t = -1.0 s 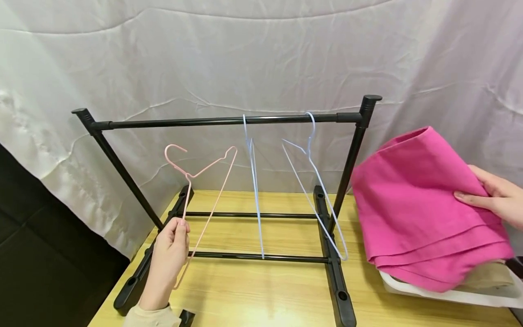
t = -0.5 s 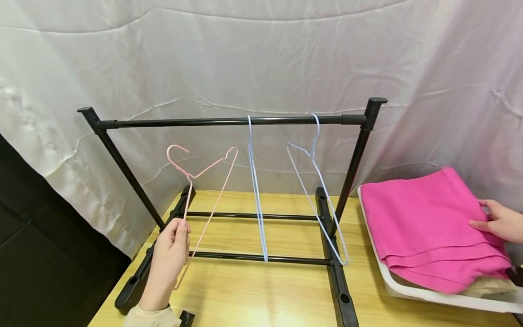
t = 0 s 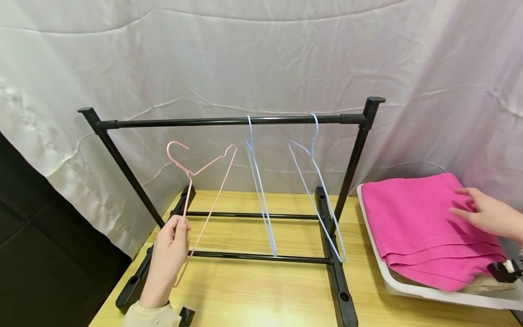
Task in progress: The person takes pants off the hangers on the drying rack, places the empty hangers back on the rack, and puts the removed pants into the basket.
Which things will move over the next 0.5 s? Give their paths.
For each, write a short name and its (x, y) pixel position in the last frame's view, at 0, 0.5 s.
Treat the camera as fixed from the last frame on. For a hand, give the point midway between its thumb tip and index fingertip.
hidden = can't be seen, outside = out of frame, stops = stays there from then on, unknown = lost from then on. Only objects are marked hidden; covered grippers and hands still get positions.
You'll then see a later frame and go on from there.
pink wire hanger: (192, 176) (188, 166)

